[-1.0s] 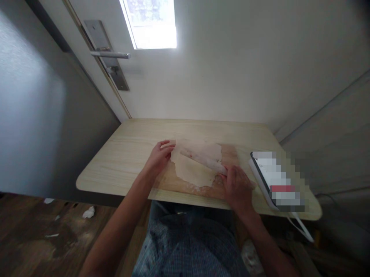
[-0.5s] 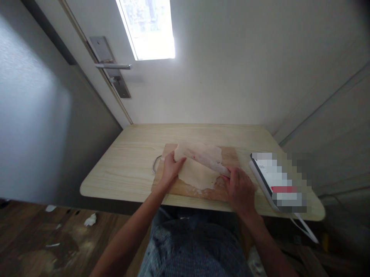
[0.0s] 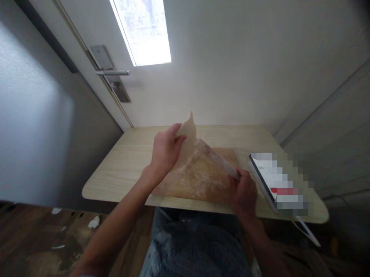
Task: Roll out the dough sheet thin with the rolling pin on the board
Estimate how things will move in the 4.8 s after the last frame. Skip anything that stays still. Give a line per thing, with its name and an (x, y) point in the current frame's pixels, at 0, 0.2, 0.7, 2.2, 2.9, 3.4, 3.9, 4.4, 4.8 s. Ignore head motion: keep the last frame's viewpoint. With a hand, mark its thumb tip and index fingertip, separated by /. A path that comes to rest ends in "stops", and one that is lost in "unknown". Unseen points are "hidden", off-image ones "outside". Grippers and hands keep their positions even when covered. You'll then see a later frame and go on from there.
pale flat dough sheet: (188, 145) (194, 155) (198, 167) (197, 172) (191, 170) (191, 166) stops
wooden rolling pin: (222, 162) (234, 158) (222, 163) (218, 165) (215, 166) (213, 181) (210, 167) (210, 172) (210, 169)
left hand: (185, 138)/(185, 133) (206, 167)/(207, 152) (213, 190)/(212, 169) (181, 158)/(180, 155) (174, 157)/(169, 150) (197, 178)/(194, 169) (197, 155)/(192, 149) (193, 165)/(189, 158) (192, 158)/(188, 153)
right hand: (229, 177)/(234, 171) (237, 177)/(241, 170) (229, 176)/(232, 170) (226, 176)/(229, 171) (223, 177)/(227, 172) (214, 184)/(215, 173) (213, 158)/(213, 153) (213, 165)/(211, 157) (211, 159)/(210, 153)

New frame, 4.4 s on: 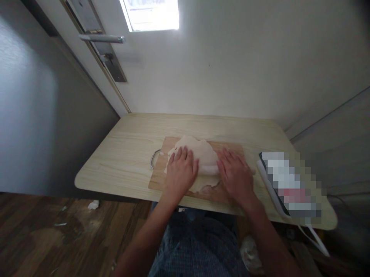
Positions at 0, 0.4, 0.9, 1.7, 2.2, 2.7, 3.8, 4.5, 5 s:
wooden rolling pin: (214, 169) (214, 165) (215, 173) (215, 183) (211, 154) (213, 183) (212, 169) (213, 178) (211, 152)
left hand: (197, 160)/(192, 152) (196, 153)/(191, 146) (196, 165)/(192, 153) (190, 181)/(187, 165) unknown
right hand: (219, 162)/(217, 152) (217, 155)/(216, 148) (217, 170)/(215, 157) (216, 194)/(215, 177) (210, 142)/(212, 136) (214, 197)/(217, 176) (209, 171)/(209, 157) (209, 193)/(209, 175) (205, 141)/(206, 135)

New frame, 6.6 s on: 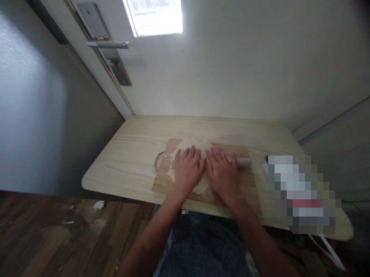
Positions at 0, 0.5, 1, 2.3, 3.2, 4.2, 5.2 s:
wooden rolling pin: (214, 160) (213, 163) (212, 152) (213, 162) (213, 164) (213, 162) (214, 156)
left hand: (203, 159)/(200, 152) (205, 165)/(204, 155) (202, 151)/(200, 148) (203, 158)/(204, 154) (204, 169)/(202, 162) (202, 161)/(199, 158) (202, 150)/(199, 151)
right hand: (208, 161)/(205, 153) (209, 163)/(206, 153) (206, 148)/(204, 145) (206, 158)/(204, 150) (206, 163)/(203, 154) (206, 158)/(202, 152) (205, 149)/(203, 143)

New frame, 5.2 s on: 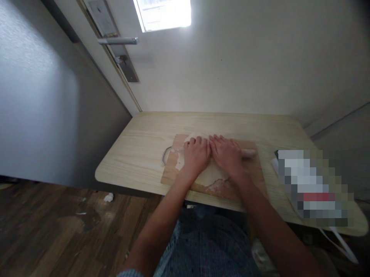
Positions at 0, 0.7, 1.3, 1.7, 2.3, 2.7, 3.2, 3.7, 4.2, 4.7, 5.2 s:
wooden rolling pin: (221, 150) (221, 165) (220, 144) (219, 171) (213, 146) (218, 171) (220, 154) (220, 173) (221, 154) (220, 169) (219, 157)
left hand: (209, 145)/(205, 145) (208, 174)/(208, 157) (207, 136)/(204, 135) (206, 179)/(202, 168) (203, 139)/(198, 137) (207, 181)/(204, 169) (206, 146)/(198, 153) (203, 174)/(200, 169) (208, 144)/(199, 149) (203, 166)/(200, 163) (204, 145)/(202, 144)
right hand: (212, 143)/(209, 138) (212, 172)/(208, 158) (211, 137)/(210, 134) (215, 188)/(210, 171) (206, 142)/(205, 139) (212, 187)/(210, 171) (210, 148)/(212, 153) (212, 176)/(210, 169) (213, 145)/(215, 148) (211, 169)/(213, 165) (213, 147)/(212, 146)

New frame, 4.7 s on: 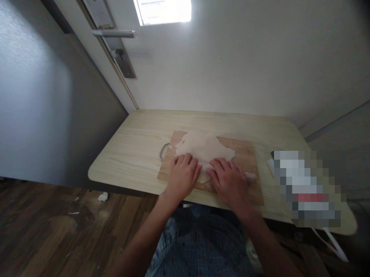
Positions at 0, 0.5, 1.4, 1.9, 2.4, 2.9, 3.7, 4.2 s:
wooden rolling pin: (217, 169) (217, 157) (217, 152) (216, 173) (218, 153) (215, 175) (214, 157) (215, 159)
left hand: (201, 166)/(198, 163) (202, 145)/(200, 143) (203, 141)/(200, 136) (202, 175)/(199, 168) (206, 144)/(201, 142) (202, 178)/(201, 167) (204, 156)/(202, 150) (199, 159)/(198, 144)
right hand: (209, 169)/(210, 165) (211, 147)/(210, 146) (208, 142)/(208, 138) (208, 175)/(207, 166) (209, 145)/(207, 145) (210, 179)/(205, 169) (207, 155)/(205, 149) (225, 147)/(216, 146)

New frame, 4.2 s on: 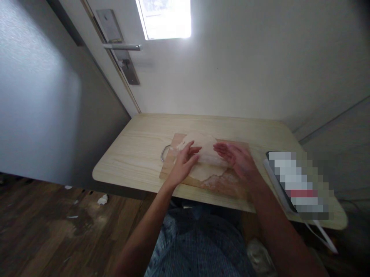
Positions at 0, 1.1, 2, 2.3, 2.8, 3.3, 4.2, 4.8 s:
wooden rolling pin: (214, 158) (213, 150) (225, 150) (227, 151) (229, 151) (216, 153) (213, 162) (214, 155)
left hand: (199, 158)/(198, 145) (201, 157)/(199, 144) (203, 181)/(205, 166) (199, 173)/(201, 170) (206, 182)/(210, 178) (205, 184)/(211, 167) (199, 183)/(204, 163) (201, 161)/(205, 149)
right hand: (223, 147)/(214, 146) (207, 165)/(207, 148) (225, 168)/(222, 152) (226, 168)/(224, 152) (228, 166)/(226, 151) (229, 171)/(211, 156) (219, 178)/(210, 164) (216, 166)/(212, 152)

